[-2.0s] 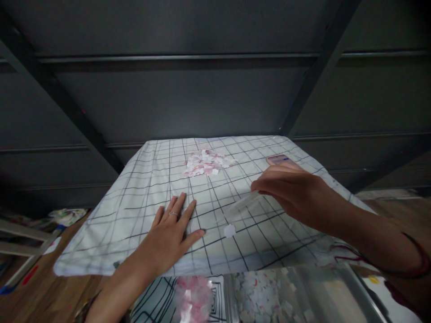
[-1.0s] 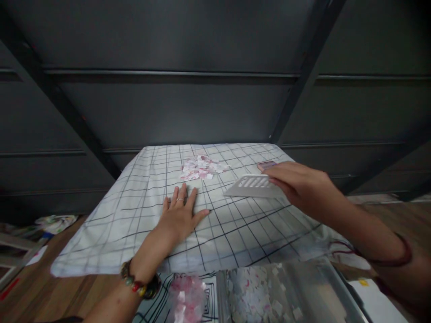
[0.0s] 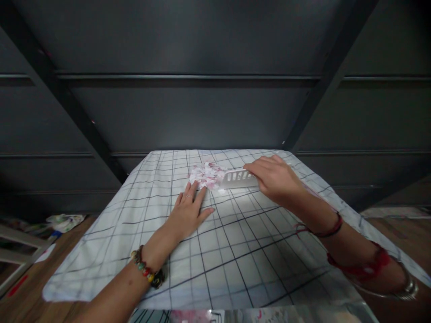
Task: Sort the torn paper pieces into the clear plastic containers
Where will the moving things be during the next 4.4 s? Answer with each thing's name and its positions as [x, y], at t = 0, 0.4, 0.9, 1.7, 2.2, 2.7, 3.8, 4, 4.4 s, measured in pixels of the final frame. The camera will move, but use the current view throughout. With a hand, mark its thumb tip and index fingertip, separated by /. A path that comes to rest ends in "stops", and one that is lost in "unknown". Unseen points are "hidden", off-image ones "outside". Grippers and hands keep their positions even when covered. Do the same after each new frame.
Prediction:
white slotted plastic scraper: [239, 179] [248, 186] [260, 194] [269, 212] [269, 208] [274, 215] [282, 231] [282, 227] [278, 222]
white paper piece: [222, 190] [228, 199] [234, 209] [237, 227] [237, 224] [239, 223] [239, 230] [241, 232] [237, 230]
left hand: [212, 210]/[205, 189] [211, 209]/[203, 190] [210, 209]/[203, 190] [205, 212]/[196, 194] [205, 212]/[197, 194] [205, 212]/[197, 194] [206, 213]/[200, 197] stops
right hand: [258, 174]/[242, 175] [267, 180]/[253, 182] [276, 185]/[265, 186] [291, 199]/[276, 205] [297, 200]/[279, 203] [307, 208]/[285, 211] [323, 222]/[296, 223] [320, 219]/[296, 220] [311, 215]/[293, 218]

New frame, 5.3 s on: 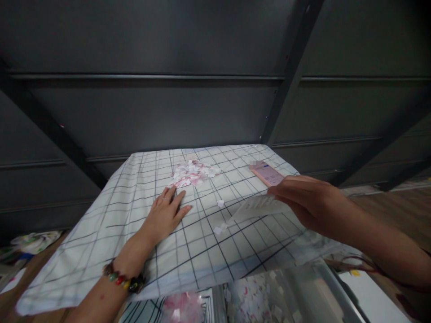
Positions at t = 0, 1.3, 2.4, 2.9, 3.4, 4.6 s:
white slotted plastic scraper: [258, 208] [255, 219] [263, 218] [268, 201] hidden [246, 220]
right hand: [283, 196]/[266, 200] [291, 210]/[267, 213] [294, 208]/[275, 208] [296, 194]/[283, 199] unknown

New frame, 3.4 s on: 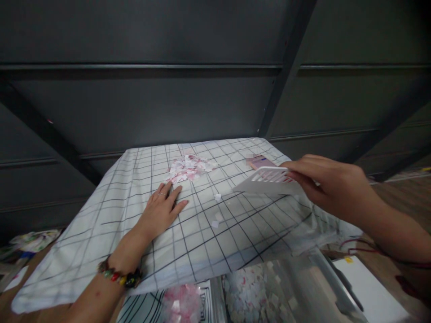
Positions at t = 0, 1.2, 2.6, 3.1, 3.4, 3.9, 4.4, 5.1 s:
white slotted plastic scraper: hidden [242, 214] [257, 189] [248, 180] [256, 174] [233, 191] [240, 211] [275, 239]
white paper piece: [215, 223] [219, 227] [229, 226] [229, 226] [229, 226] [229, 226] [229, 226] hidden
white paper piece: [218, 196] [218, 196] [218, 196] [218, 196] [218, 196] [218, 200] [227, 220] hidden
left hand: [186, 202]/[181, 189] [185, 202]/[181, 189] [185, 202]/[180, 189] [185, 202]/[180, 189] [185, 202]/[181, 188] [185, 202]/[181, 188] [184, 202]/[181, 189] [185, 252]/[184, 216]

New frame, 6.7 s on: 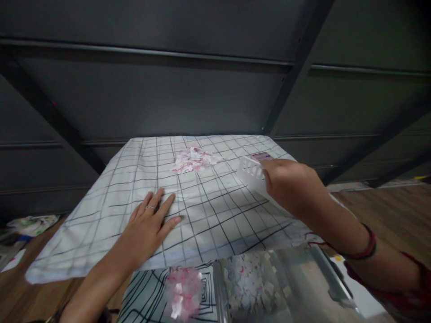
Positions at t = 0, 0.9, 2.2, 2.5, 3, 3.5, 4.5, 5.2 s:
white slotted plastic scraper: [253, 175] [215, 174] [205, 201] [186, 229] [185, 258] [218, 180] [209, 158] [205, 164]
pale pink paper piece: hidden hidden [210, 212] [195, 239] [179, 265] hidden hidden hidden
left hand: [178, 218]/[174, 196] [171, 219]/[167, 198] [159, 227]/[156, 204] [151, 232]/[150, 207] [149, 232]/[151, 209] unknown
right hand: [271, 172]/[265, 175] [227, 166]/[219, 170] [232, 202]/[223, 210] [225, 228]/[205, 234] [228, 251]/[215, 264] [237, 172]/[231, 180] [223, 149]/[210, 152] [217, 155]/[212, 157]

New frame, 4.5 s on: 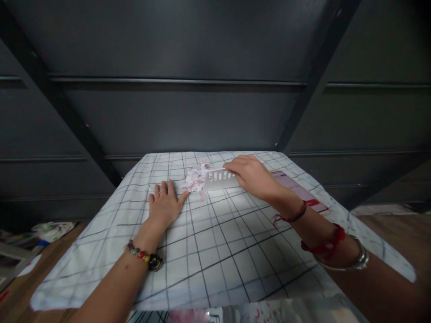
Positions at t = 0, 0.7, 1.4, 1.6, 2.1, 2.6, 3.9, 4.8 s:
white slotted plastic scraper: [222, 179] [217, 186] [222, 192] [220, 192] [220, 209] [224, 231] outside [228, 177]
pink paper piece: [203, 196] [206, 203] [210, 207] [208, 209] [208, 222] [205, 242] hidden hidden
left hand: [187, 191]/[170, 181] [184, 192]/[171, 184] [184, 192]/[171, 185] [183, 192]/[171, 185] [184, 205]/[173, 192] [164, 238]/[161, 215] [152, 255]/[153, 230] [197, 195]/[177, 180]
right hand: [237, 170]/[223, 171] [230, 176]/[225, 177] [234, 183]/[228, 182] [235, 184]/[229, 185] [237, 194]/[234, 199] [248, 224]/[237, 221] outside/[235, 311] [239, 167]/[236, 171]

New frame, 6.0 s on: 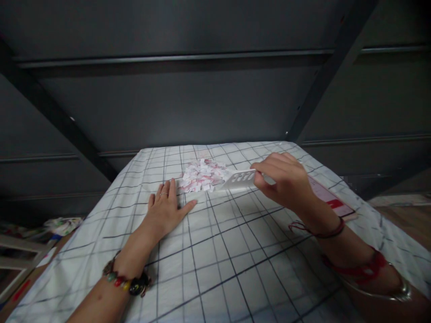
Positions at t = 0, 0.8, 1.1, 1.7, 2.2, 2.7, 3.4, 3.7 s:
white slotted plastic scraper: [239, 179] [242, 178] [241, 181] [240, 181] [233, 185] [233, 186] [223, 188] [225, 187]
right hand: [257, 171]/[253, 173] [259, 168]/[254, 171] [257, 171]/[252, 173] [256, 172]/[250, 173] [253, 176]/[246, 175] [251, 178]/[244, 178] [243, 187]/[236, 187] [245, 183]/[237, 182]

